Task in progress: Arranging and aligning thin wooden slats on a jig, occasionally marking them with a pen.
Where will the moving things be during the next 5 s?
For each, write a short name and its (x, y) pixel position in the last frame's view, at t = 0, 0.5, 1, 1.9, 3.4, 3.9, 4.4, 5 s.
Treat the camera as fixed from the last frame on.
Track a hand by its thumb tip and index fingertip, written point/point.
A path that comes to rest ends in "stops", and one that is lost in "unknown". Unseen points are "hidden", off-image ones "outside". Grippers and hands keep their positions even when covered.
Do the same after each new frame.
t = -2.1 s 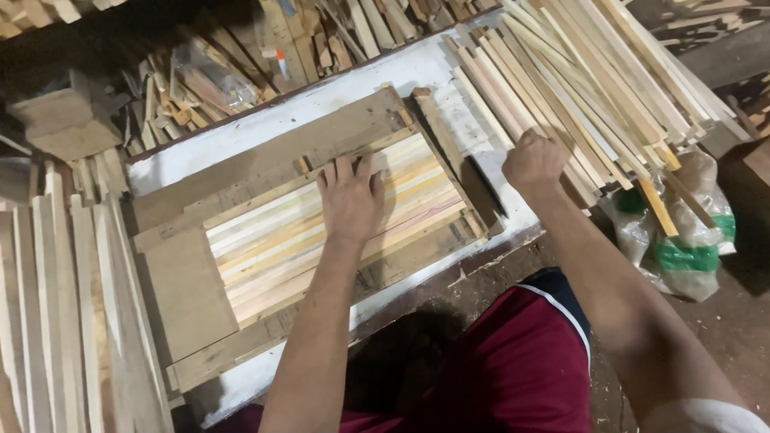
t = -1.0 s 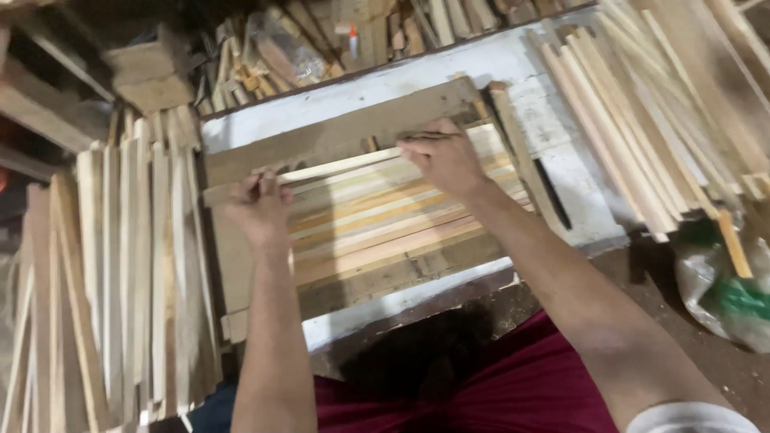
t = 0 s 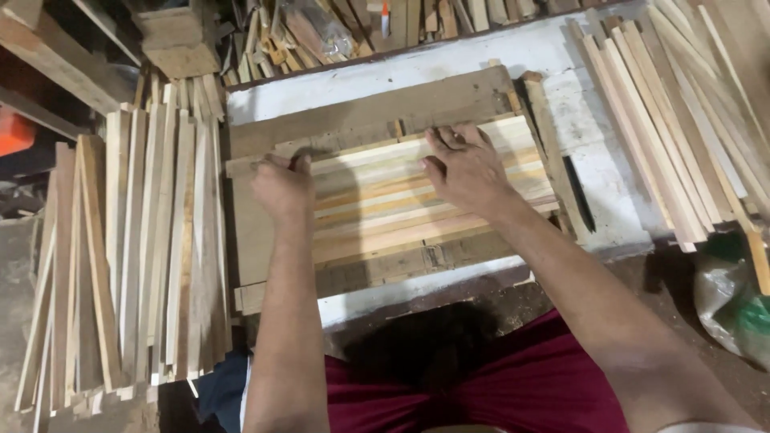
black pen: (579, 194) (579, 194) (590, 179) (453, 253) (472, 285) (476, 286) (467, 168) (434, 133)
flat wooden straightedge: (553, 154) (553, 154) (563, 152) (407, 204) (410, 194) stops
left hand: (304, 157)/(294, 165) (339, 164)/(308, 157) (430, 167)/(392, 146) (409, 149)/(372, 122) (397, 145)/(381, 114) (398, 146)/(380, 116) (399, 147)/(382, 119) (407, 153)/(385, 117)
right hand: (427, 160)/(431, 131) (588, 171)/(601, 166) (571, 190)/(585, 198) (425, 256)/(465, 288) (433, 286)/(427, 285) (447, 281)/(435, 289) (441, 154)/(435, 147) (413, 134)/(406, 147)

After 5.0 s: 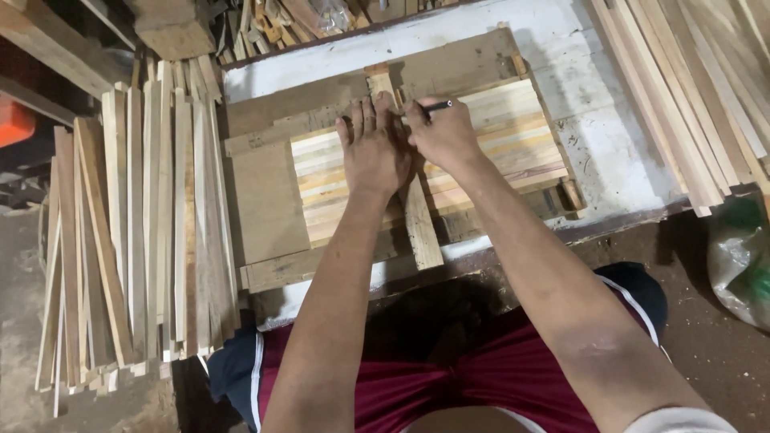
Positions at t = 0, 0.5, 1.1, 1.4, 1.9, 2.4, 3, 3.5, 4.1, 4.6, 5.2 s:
black pen: (430, 109) (487, 217) (508, 249) (609, 234) (626, 237) (623, 87) (613, 77) (667, 187) (662, 194) (594, 144) (621, 148)
flat wooden straightedge: (407, 174) (410, 177) (461, 165) (561, 147) (575, 150) (558, 140) (560, 142) (559, 149) (560, 147) (563, 107) (585, 142)
left hand: (404, 132)/(381, 95) (401, 125)/(380, 91) (442, 114)/(422, 80) (531, 106)/(513, 74) (537, 104)/(518, 70) (523, 112)/(513, 67) (540, 104)/(518, 70) (538, 107)/(517, 74) (541, 104)/(521, 74) (429, 123)/(427, 104) (308, 147)/(286, 163)
right hand: (410, 111)/(403, 125) (462, 214)/(450, 218) (483, 262)/(495, 286) (573, 235)/(568, 264) (606, 233)/(587, 259) (590, 70)/(570, 83) (582, 64)/(562, 97) (627, 170)/(600, 196) (631, 167)/(599, 194) (556, 166)/(572, 172) (584, 155)/(613, 166)

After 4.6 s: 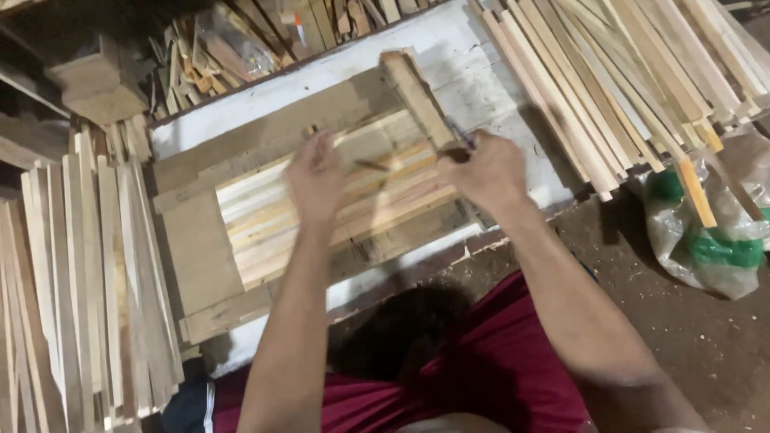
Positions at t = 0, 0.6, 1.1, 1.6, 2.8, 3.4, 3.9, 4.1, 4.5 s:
black pen: (467, 142) (508, 141) (480, 155) stops
flat wooden straightedge: (430, 117) (480, 140) (452, 135) stops
bunch of pale cream slats: (337, 160) (337, 160) (304, 175) (272, 167) outside outside outside stops
bunch of yellow and white slats: (345, 192) (345, 192) (345, 192) (345, 192) (345, 192) (345, 192) (314, 202) (322, 198) (307, 205)
left hand: (327, 151)/(323, 135) (228, 193)/(212, 211) (215, 198)/(219, 211) (177, 175)/(175, 183) (19, 339)/outside outside (234, 233)/(204, 232) (232, 224)/(225, 234) (207, 227)/(212, 240)
right hand: (445, 167)/(465, 169) (482, 152)/(512, 156) (326, 176)/(323, 141) (313, 199)/(306, 137) outside (108, 285)/(108, 262) (308, 219)/(317, 175) (321, 225)/(325, 181) (325, 229)/(325, 196)

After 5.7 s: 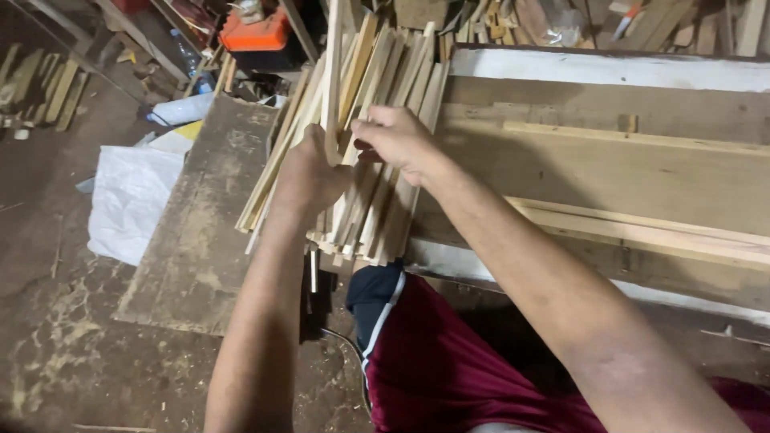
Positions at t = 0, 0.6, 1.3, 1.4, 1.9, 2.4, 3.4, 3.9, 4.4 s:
bunch of yellow and white slats: (339, 78) (356, 115) hidden hidden hidden hidden hidden hidden hidden
bunch of pinkish slats: (638, 231) (638, 231) (651, 250) (652, 249) (585, 117) (381, 98) (319, 99) (306, 119) (300, 123)
left hand: (354, 173)/(331, 151) (362, 166)/(325, 130) (532, 230)/(518, 215) (527, 230)/(518, 214) (577, 213)/(525, 161) (367, 162)/(351, 122) (307, 154)/(296, 131) (290, 136)/(292, 137) (269, 127)/(275, 140)
right hand: (362, 118)/(372, 117) (449, 159)/(449, 140) (663, 285)/(668, 255) (661, 282)/(667, 260) (587, 167)/(587, 173) (375, 117)/(379, 128) (363, 148)/(377, 129) (376, 151)/(387, 133) (397, 151)/(407, 132)

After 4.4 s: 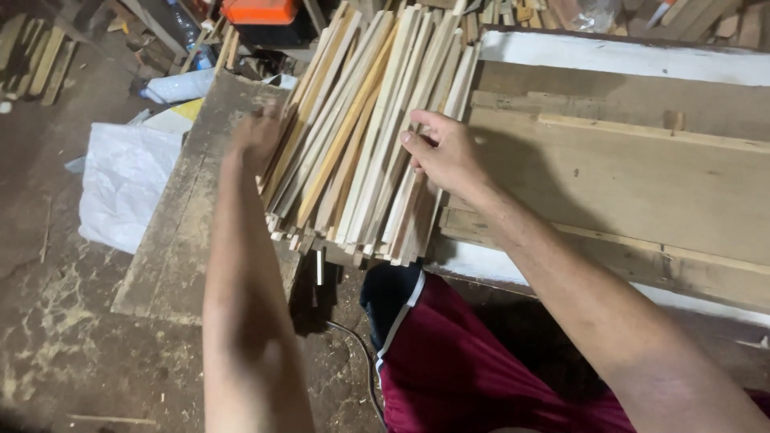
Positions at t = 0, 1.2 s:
left hand: (274, 105)/(279, 119) outside
right hand: (409, 135)/(419, 116) outside

